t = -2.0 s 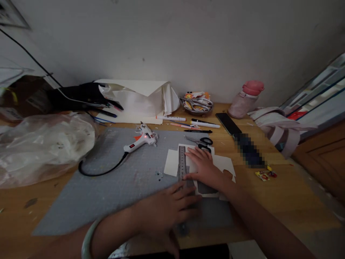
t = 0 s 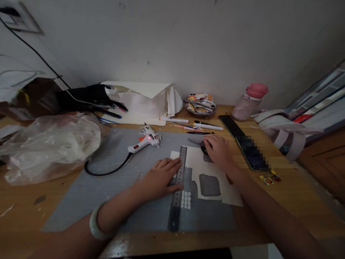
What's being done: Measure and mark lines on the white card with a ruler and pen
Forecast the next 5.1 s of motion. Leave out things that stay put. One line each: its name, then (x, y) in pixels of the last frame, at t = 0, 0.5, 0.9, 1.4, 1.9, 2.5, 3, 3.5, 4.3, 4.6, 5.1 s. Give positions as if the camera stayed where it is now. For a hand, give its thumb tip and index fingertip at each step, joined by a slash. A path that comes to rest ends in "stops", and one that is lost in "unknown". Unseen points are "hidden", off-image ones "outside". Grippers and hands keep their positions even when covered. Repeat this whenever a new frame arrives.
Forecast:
black pen: (201, 132) (201, 132) (201, 132) (201, 132) (200, 131) (206, 138) (196, 152) stops
left hand: (181, 187)/(182, 163) (181, 188)/(179, 159) (180, 187)/(178, 161) (177, 166)/(174, 147) (174, 162)/(178, 157) (175, 172)/(180, 164) (180, 186)/(181, 163) (188, 195)/(183, 161) (183, 193)/(180, 160) stops
right hand: (204, 142)/(200, 141) (214, 126)/(209, 125) (212, 127)/(209, 127) (220, 125)/(217, 125) (205, 134)/(201, 133) (209, 143)/(200, 141) (187, 161)/(188, 154) (186, 161)/(187, 152) (186, 162)/(185, 152) (186, 163)/(185, 152) (190, 158)/(187, 150)

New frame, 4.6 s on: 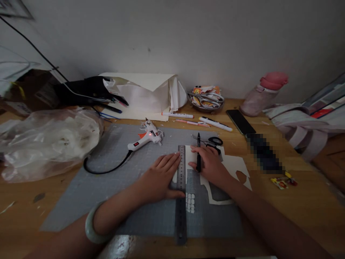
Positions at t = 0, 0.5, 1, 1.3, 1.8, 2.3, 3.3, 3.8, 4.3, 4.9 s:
black pen: (198, 152) (199, 152) (210, 154) (207, 151) (207, 151) (206, 151) (206, 154) (207, 156) (208, 158) (208, 159)
right hand: (189, 163)/(189, 151) (194, 158)/(190, 149) (204, 151)/(200, 151) (202, 148)/(201, 149) (201, 148)/(200, 149) (200, 149)/(198, 149) (200, 152)/(197, 152) (201, 154)/(198, 157) (202, 155)/(199, 159) (202, 156)/(199, 161)

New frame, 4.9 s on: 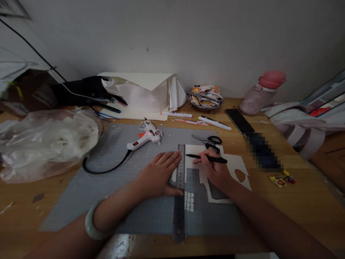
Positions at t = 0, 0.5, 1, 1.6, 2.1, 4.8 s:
black pen: (207, 158) (207, 158) (213, 153) (210, 153) (281, 138) hidden
right hand: (201, 155)/(198, 160) (201, 154)/(198, 160) (207, 150)/(203, 152) (204, 152)/(199, 154) (274, 135)/(279, 134) unknown

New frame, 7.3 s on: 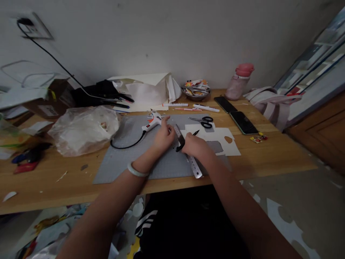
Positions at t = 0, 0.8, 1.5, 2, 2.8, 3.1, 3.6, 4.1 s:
steel ruler: (186, 149) (203, 116) (211, 127) (215, 126) (208, 133) stops
black pen: (188, 141) (212, 120) (219, 126) (219, 127) (213, 137) (213, 138) stops
white card with cut-outs: (211, 137) (211, 137) (211, 137) (209, 140) (206, 144) stops
left hand: (173, 129)/(170, 117) (179, 135)/(178, 124) (184, 150)/(184, 139) unknown
right hand: (184, 148)/(184, 140) (210, 119)/(209, 118) (208, 129)/(211, 128) (210, 129)/(206, 128) (205, 137)/(201, 138) stops

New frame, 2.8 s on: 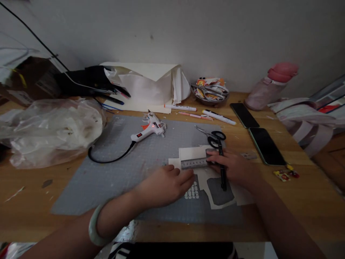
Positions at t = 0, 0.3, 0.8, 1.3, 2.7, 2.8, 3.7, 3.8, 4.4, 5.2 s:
black pen: (222, 165) (222, 166) (222, 168) (220, 168) (220, 169) (220, 169) (218, 169) (218, 169) (218, 167) (219, 156)
left hand: (185, 184)/(190, 178) (187, 184)/(191, 171) (187, 183)/(190, 172) (186, 184)/(193, 173) (184, 182)/(188, 176) (185, 182)/(188, 176) (186, 184)/(188, 178) (187, 185)/(189, 178) (188, 186)/(194, 174) (188, 186)/(194, 173)
right hand: (212, 163)/(205, 162) (211, 163)/(205, 162) (211, 164)/(204, 162) (211, 164)/(203, 161) (211, 164)/(204, 159) (211, 164)/(204, 159) (210, 164)/(205, 163) (210, 164)/(204, 163) (209, 164)/(204, 157) (212, 157)/(208, 152)

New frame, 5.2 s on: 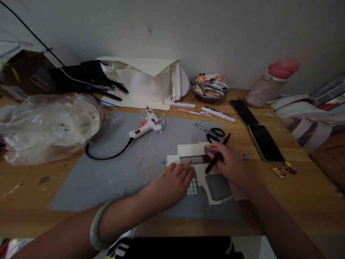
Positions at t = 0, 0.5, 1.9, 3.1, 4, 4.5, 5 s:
black pen: (218, 153) (219, 146) (203, 148) (212, 142) (212, 143) (210, 154) (206, 156)
right hand: (211, 154)/(207, 149) (204, 143)/(199, 148) (190, 148)/(193, 152) (200, 145)/(203, 148) (200, 145)/(203, 148) (201, 152)/(200, 152) (207, 161)/(202, 159)

